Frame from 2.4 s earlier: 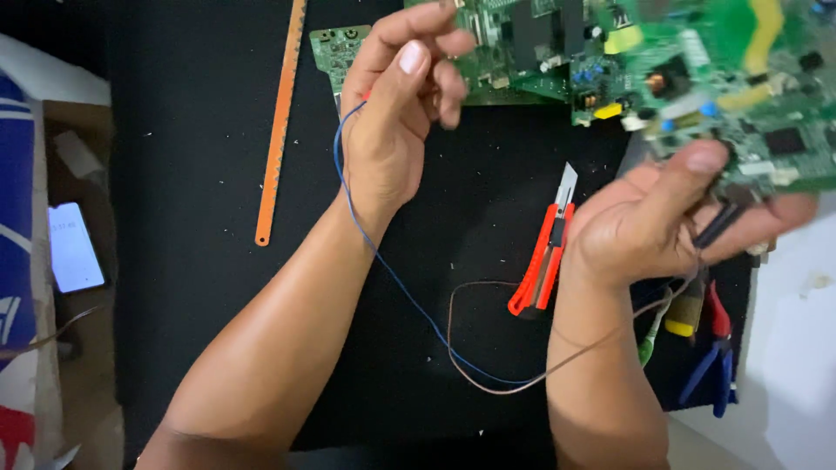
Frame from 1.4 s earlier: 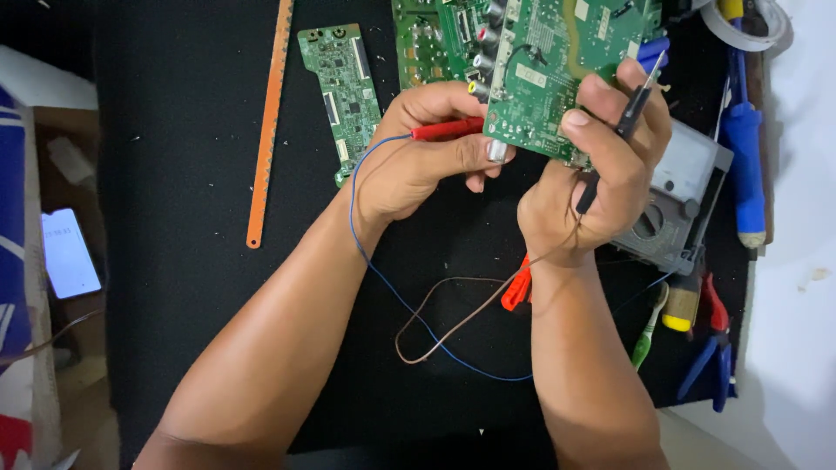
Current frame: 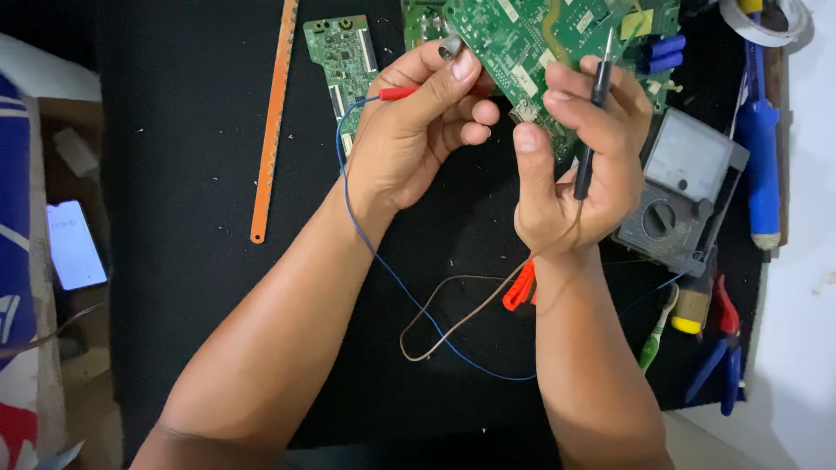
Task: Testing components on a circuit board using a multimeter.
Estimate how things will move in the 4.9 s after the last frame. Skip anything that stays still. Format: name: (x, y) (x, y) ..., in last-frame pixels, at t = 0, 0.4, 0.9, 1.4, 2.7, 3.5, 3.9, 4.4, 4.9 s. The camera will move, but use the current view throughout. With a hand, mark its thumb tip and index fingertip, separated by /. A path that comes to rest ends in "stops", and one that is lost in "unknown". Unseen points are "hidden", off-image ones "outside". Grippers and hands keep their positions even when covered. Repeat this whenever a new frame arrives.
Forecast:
green circuit board with yellow stripe and metal jacks: (549, 46) (552, 49) (544, 70) (535, 115) (533, 115) (536, 114) (536, 117) (535, 117) (532, 112)
red multimeter probe with blue lead: (408, 93) (404, 96) (374, 95) (417, 99) (409, 90) (409, 95) (411, 97) (412, 91) (409, 88)
black multimeter probe with brown lead: (596, 115) (585, 126) (631, 126) (679, 126) (671, 134) (680, 129) (673, 137) (671, 137) (664, 131)
left hand: (461, 66)/(472, 61) (453, 67)/(466, 67) (436, 66)/(453, 31) (472, 84)/(471, 46) (471, 82)/(461, 56) (473, 84)/(476, 53) (474, 85)/(477, 60) (473, 85)/(462, 72) (471, 81)/(465, 62)
right hand: (525, 125)/(550, 106) (501, 121)/(540, 116) (625, 141)/(685, 108) (624, 98)/(683, 62) (625, 98)/(668, 73) (629, 101)/(666, 77) (628, 107)/(667, 82) (626, 106)/(664, 82) (625, 101)/(657, 75)

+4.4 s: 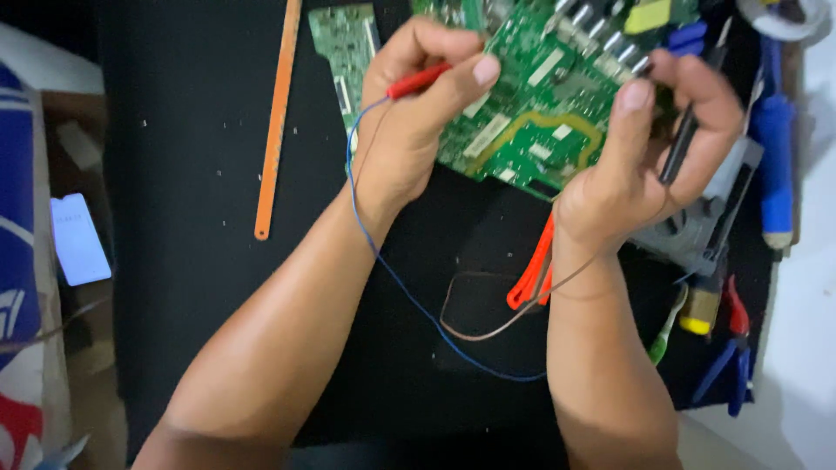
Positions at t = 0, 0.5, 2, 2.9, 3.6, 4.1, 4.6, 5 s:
red multimeter probe with blue lead: (421, 80) (417, 77) (416, 82) (420, 79) (424, 88) (435, 77) (432, 86) (433, 97)
black multimeter probe with brown lead: (687, 128) (681, 122) (678, 119) (670, 131) (668, 123) (603, 141) (632, 114) (639, 109)
left hand: (484, 74)/(473, 60) (481, 70)/(475, 50) (482, 70)/(481, 30) (485, 73)/(479, 37) (487, 80)/(483, 48) (493, 82)/(491, 48) (493, 80)/(500, 53) (478, 76)/(490, 51)
right hand: (641, 97)/(682, 71) (640, 91)/(675, 63) (636, 92)/(668, 62) (632, 97)/(661, 69) (624, 95)/(656, 64) (609, 136)/(595, 68) (593, 99)/(622, 57) (568, 79)/(638, 51)

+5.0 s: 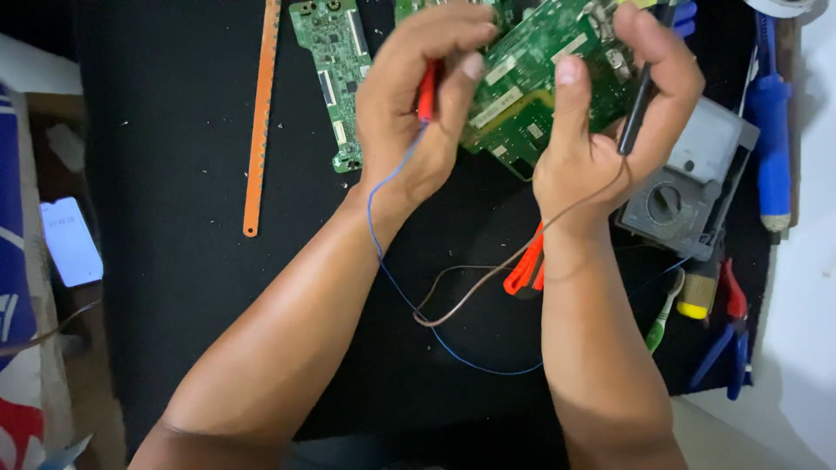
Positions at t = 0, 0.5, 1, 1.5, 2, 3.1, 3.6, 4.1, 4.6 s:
red multimeter probe with blue lead: (428, 86) (412, 46) (430, 46) (438, 47) stops
black multimeter probe with brown lead: (643, 91) (627, 88) (587, 110) (594, 100) (573, 86) stops
left hand: (474, 62)/(485, 35) (434, 45)/outside (475, 37)/outside (478, 40)/(472, 3) (480, 40)/(476, 7) stops
right hand: (568, 62)/(640, 30) (557, 62)/(615, 30) (579, 87)/(616, 38) (576, 82)/(599, 64) (546, 75)/(560, 59) (539, 71)/(550, 55) (540, 71)/(551, 55) (538, 68)/(552, 51) (542, 71)/(556, 57)

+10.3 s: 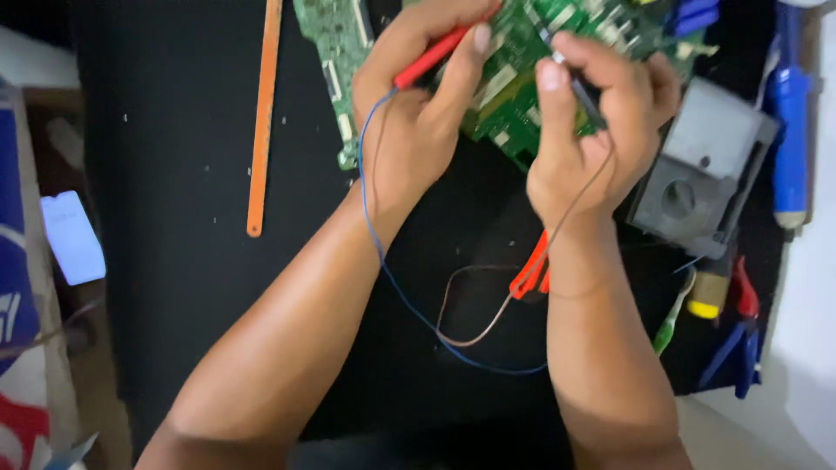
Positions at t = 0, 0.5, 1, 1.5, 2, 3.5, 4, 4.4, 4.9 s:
black multimeter probe with brown lead: (575, 81) (592, 74) (588, 69) (591, 64) (586, 65) (584, 70) (582, 68) (595, 69) (595, 66)
left hand: (483, 39)/(485, 9) (494, 33)/outside (489, 31)/outside (486, 22)/outside (489, 20)/outside (493, 29)/outside (493, 23)/outside stops
right hand: (544, 65)/(558, 50) (569, 73)/(576, 38) (566, 60)/(573, 33) (566, 59)/(572, 30) (561, 45)/(563, 20) (560, 49)/(559, 25) (554, 46)/(560, 22) (571, 47)/(574, 19) (570, 46)/(573, 20)

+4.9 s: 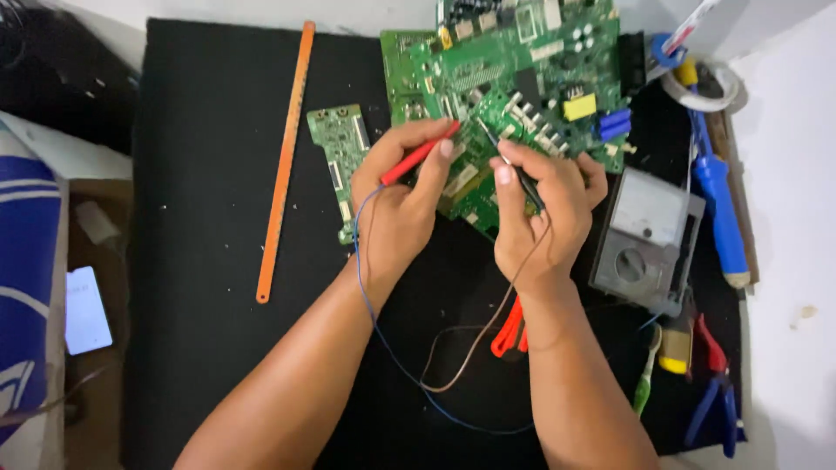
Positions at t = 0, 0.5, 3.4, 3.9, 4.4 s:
red multimeter probe with blue lead: (418, 155) (412, 167) (421, 192) (415, 102) (430, 101)
black multimeter probe with brown lead: (519, 172) (515, 184) (531, 225) (547, 131) (557, 125)
left hand: (449, 146)/(450, 127) (447, 155)/(450, 136) (483, 170)/(489, 155) (459, 93)/(459, 69) (474, 86)/(472, 65)
right hand: (500, 160)/(499, 145) (494, 169)/(495, 151) (531, 178)/(546, 160) (520, 112)/(527, 91) (532, 104)/(538, 89)

